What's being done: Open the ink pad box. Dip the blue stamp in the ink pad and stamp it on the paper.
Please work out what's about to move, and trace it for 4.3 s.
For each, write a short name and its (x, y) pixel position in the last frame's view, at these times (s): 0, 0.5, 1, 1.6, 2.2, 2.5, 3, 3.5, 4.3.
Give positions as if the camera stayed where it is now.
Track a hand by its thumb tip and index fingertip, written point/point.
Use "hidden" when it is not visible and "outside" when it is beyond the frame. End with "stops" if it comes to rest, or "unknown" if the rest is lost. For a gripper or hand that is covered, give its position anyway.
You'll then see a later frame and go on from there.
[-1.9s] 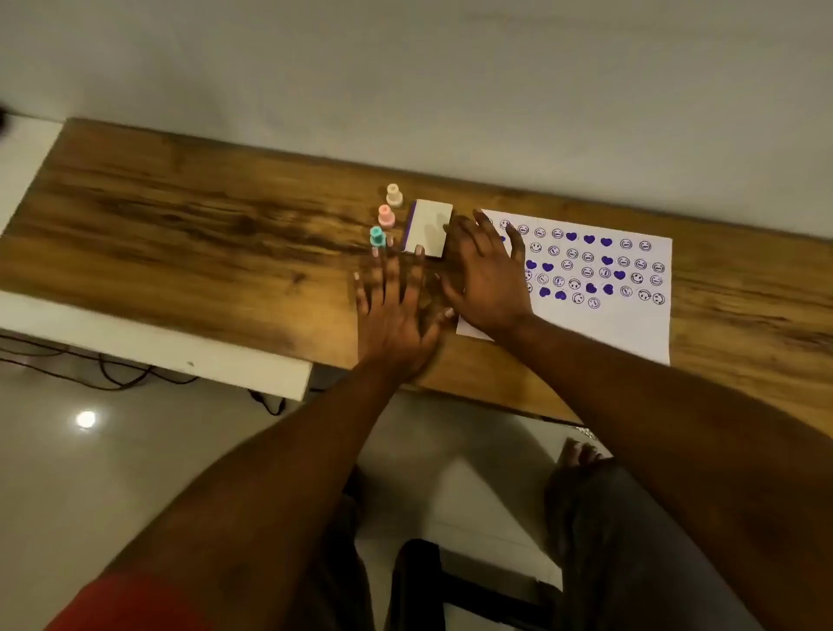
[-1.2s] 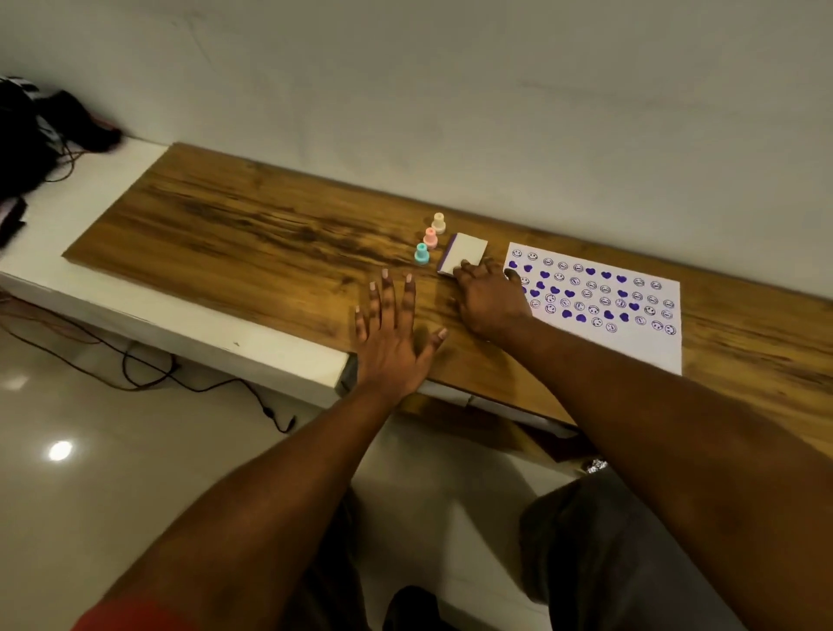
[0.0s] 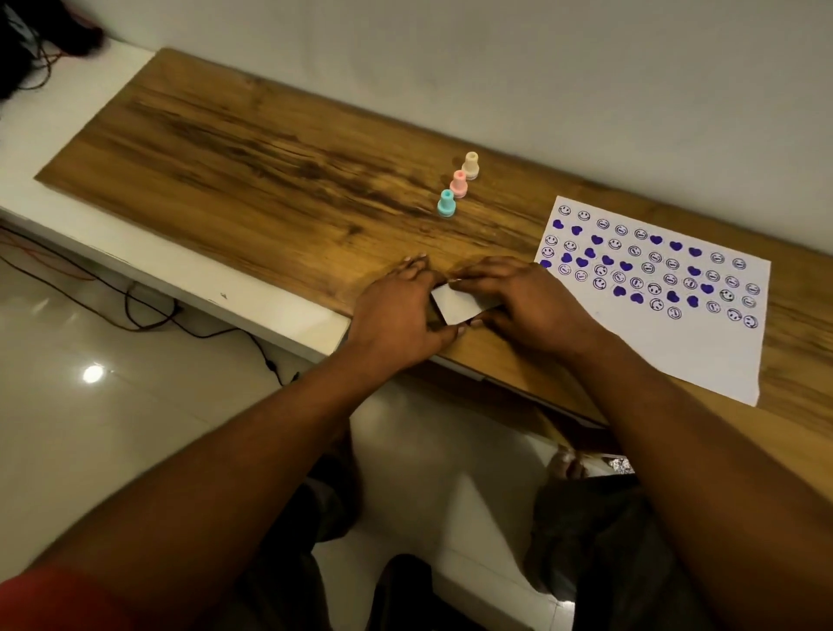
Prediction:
blue stamp: (446, 203) (446, 203) (446, 203) (446, 203) (446, 203) (446, 203) (443, 204) (406, 248) (422, 243)
left hand: (464, 325)/(440, 270) (454, 331)/(430, 274) (455, 330)/(422, 258) (455, 330)/(429, 271) (455, 332)/(429, 271) (454, 330)/(427, 270) (430, 300)/(399, 249) (408, 276)/(388, 240) (421, 260)/(414, 233)
right hand: (472, 314)/(450, 274) (463, 280)/(453, 276) (463, 247)/(460, 240) (464, 251)/(458, 239) (465, 249)/(454, 237) (462, 229)/(457, 213) (450, 213)/(437, 181) (401, 255)/(397, 225) (413, 242)/(418, 231)

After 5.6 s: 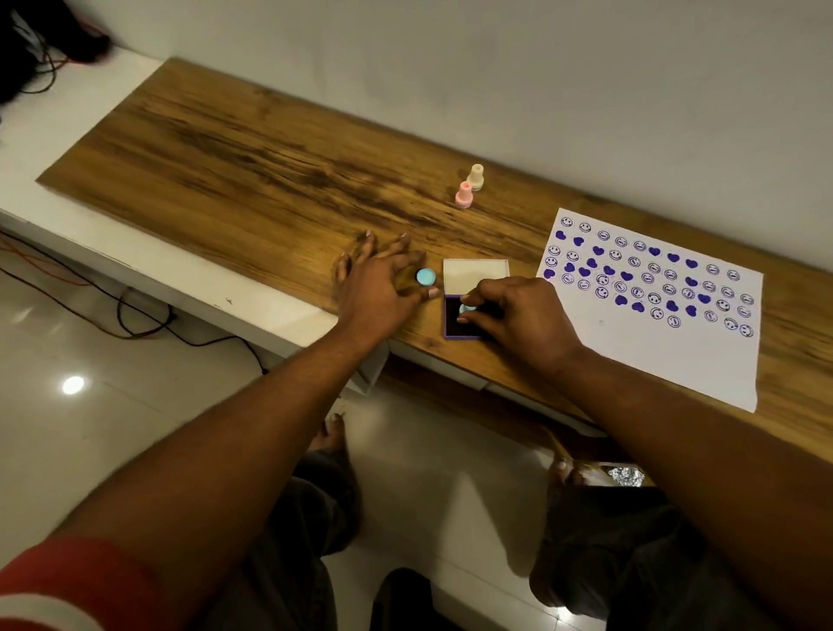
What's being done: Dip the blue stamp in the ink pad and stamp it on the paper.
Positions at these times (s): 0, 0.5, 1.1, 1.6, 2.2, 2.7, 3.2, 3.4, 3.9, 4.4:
blue stamp: (467, 308) (651, 269) (712, 321) (702, 321) (700, 320) (719, 299) (691, 263) (619, 244) (450, 256) (424, 269)
left hand: (435, 286)/(421, 249) (547, 290)/(539, 247) (655, 397)/(642, 343) (661, 394)/(642, 342) (658, 396)/(644, 341) (659, 398)/(643, 341) (630, 340)/(613, 291) (543, 283)/(527, 248) (417, 294)/(397, 259) (424, 291)/(412, 265)
right hand: (465, 314)/(466, 300) (641, 274)/(661, 262) (715, 327)/(720, 308) (708, 323)/(711, 304) (701, 322)/(708, 301) (718, 303)/(729, 289) (690, 264)/(705, 255) (622, 243)/(630, 236) (448, 252)/(456, 241) (425, 272)/(421, 255)

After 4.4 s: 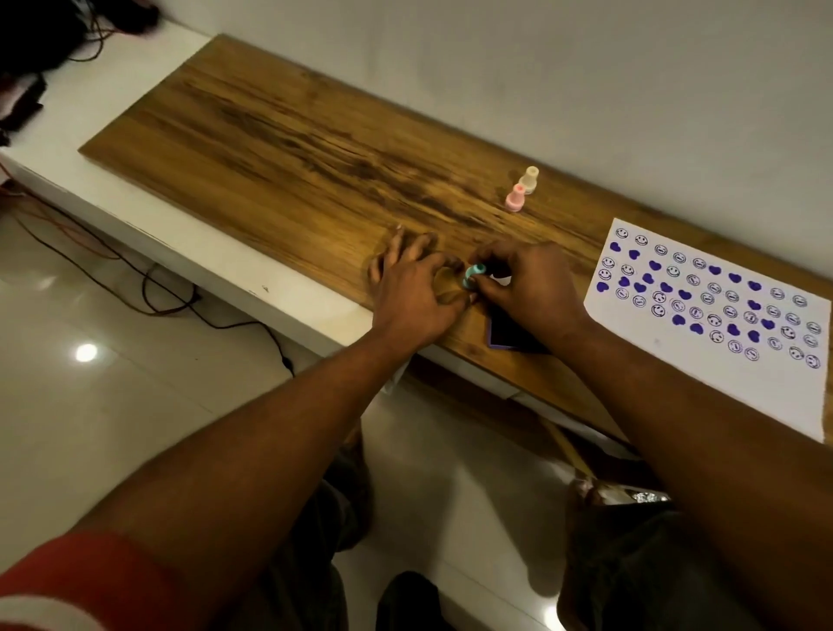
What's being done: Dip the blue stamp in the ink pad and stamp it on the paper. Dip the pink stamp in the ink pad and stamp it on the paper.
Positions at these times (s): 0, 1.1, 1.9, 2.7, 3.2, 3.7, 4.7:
pink stamp: (515, 198) (515, 198) (517, 193) (420, 272) (435, 274) (437, 277) (438, 269)
left hand: (470, 294)/(458, 266) (470, 291)/(460, 269) (467, 283)/(455, 244) (421, 290)/(417, 247) (434, 290)/(428, 271) (435, 292)/(432, 271) (439, 287)/(433, 263)
right hand: (475, 275)/(471, 257) (472, 276)/(466, 262) (524, 212)/(524, 174) (414, 267)/(413, 252) (427, 271)/(424, 260) (432, 272)/(424, 258) (442, 264)/(433, 250)

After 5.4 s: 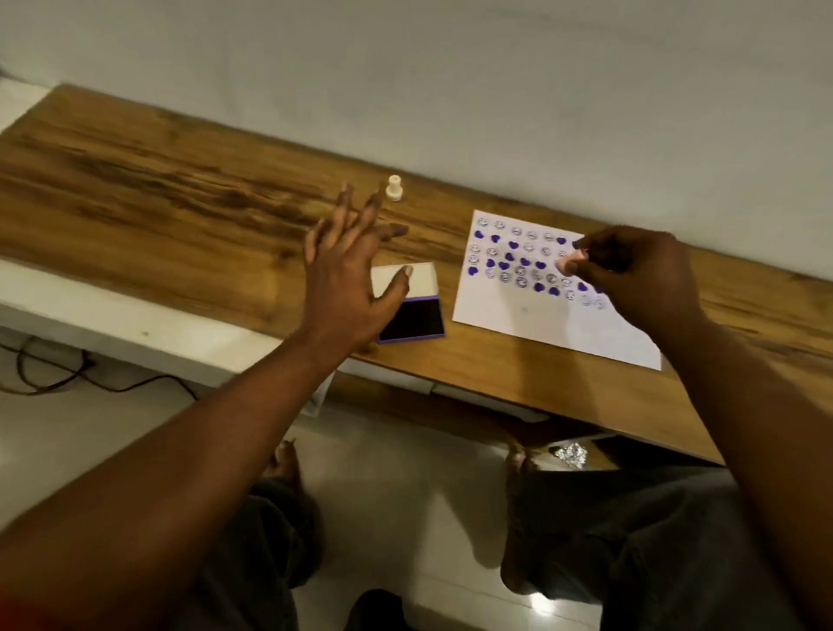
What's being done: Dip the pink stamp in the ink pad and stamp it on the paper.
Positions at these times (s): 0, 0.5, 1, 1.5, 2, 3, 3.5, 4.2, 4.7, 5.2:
pink stamp: (571, 261) (445, 291) (406, 310) (481, 267) (613, 285) (615, 299) (617, 297) (551, 239) (383, 260) (313, 271)
left hand: (407, 267)/(403, 230) (527, 450)/(518, 374) (502, 418)/(476, 363) (534, 409)/(509, 321) (562, 410)/(535, 321) (566, 408)/(535, 323) (568, 407)/(536, 322) (485, 308)/(452, 236) (319, 276)/(309, 261) (329, 301)/(306, 281)
right hand: (563, 269)/(575, 251) (443, 296)/(445, 278) (403, 306)/(401, 294) (473, 272)/(481, 262) (611, 294)/(621, 281) (613, 305)/(622, 291) (613, 306)/(622, 291) (546, 244)/(558, 232) (379, 264)/(383, 249) (310, 274)/(312, 259)

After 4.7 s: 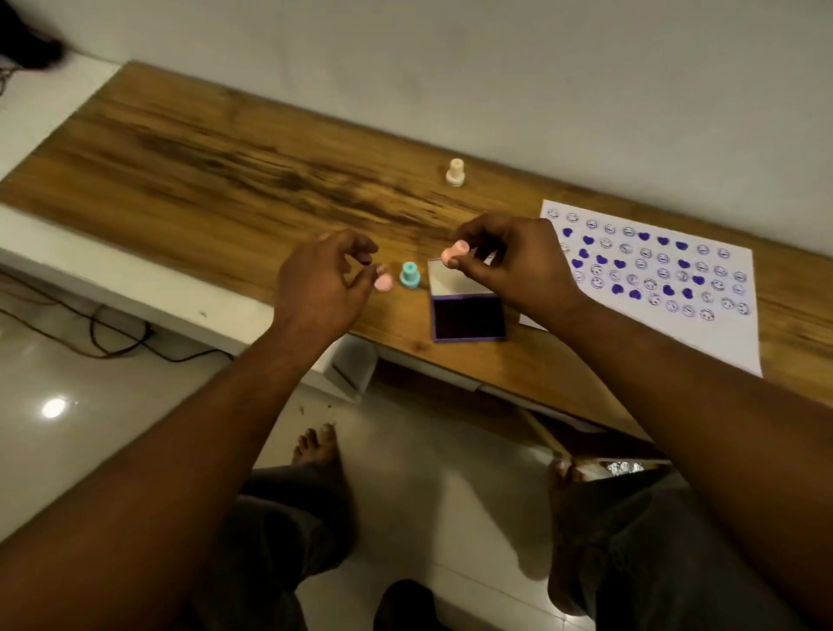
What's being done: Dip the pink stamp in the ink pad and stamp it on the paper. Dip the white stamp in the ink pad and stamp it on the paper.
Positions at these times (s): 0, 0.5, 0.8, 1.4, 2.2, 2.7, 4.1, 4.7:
pink stamp: (454, 252) (380, 260) (384, 270) stops
white stamp: (456, 172) (456, 172) (456, 172) (456, 172) (456, 172) (459, 173) (520, 269) (514, 271)
white stamp cap: hidden hidden hidden hidden hidden hidden (508, 275) (466, 245)
left hand: (385, 265)/(375, 249) (391, 292)/(368, 268) (387, 289)/(373, 271) (389, 287)/(371, 265) (387, 285)/(371, 261) (366, 275)/(363, 236) (521, 287)/(512, 264) (482, 253)/(465, 239)
right hand: (450, 257)/(455, 240) (376, 263)/(379, 247) (378, 272)/(382, 257) (381, 269)/(381, 253) (377, 271)/(370, 241) (461, 181)/(453, 149) (520, 276)/(523, 261) (518, 276)/(515, 252)

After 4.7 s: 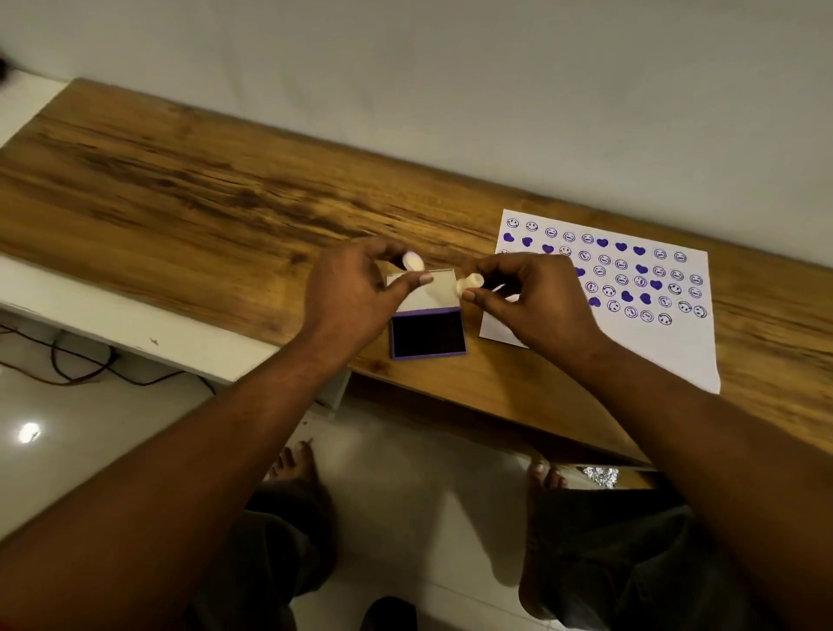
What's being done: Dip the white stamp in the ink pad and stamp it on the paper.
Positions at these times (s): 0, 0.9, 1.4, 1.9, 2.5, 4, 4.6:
white stamp: (470, 284) (436, 327) (530, 275) (702, 315) (701, 320) (765, 286) (592, 285)
white stamp cap: (414, 261) (393, 246) (435, 250) (547, 325) (550, 346) (548, 343) (552, 319)
left hand: (430, 269)/(414, 255) (410, 249)/(392, 239) (450, 249)/(435, 242) (563, 339)/(544, 307) (566, 356)/(550, 323) (568, 353)/(549, 318) (572, 327)/(547, 297)
right hand: (469, 290)/(466, 266) (437, 328)/(437, 312) (523, 285)/(534, 263) (695, 326)/(709, 306) (695, 326)/(709, 310) (757, 285)/(770, 287) (591, 294)/(600, 276)

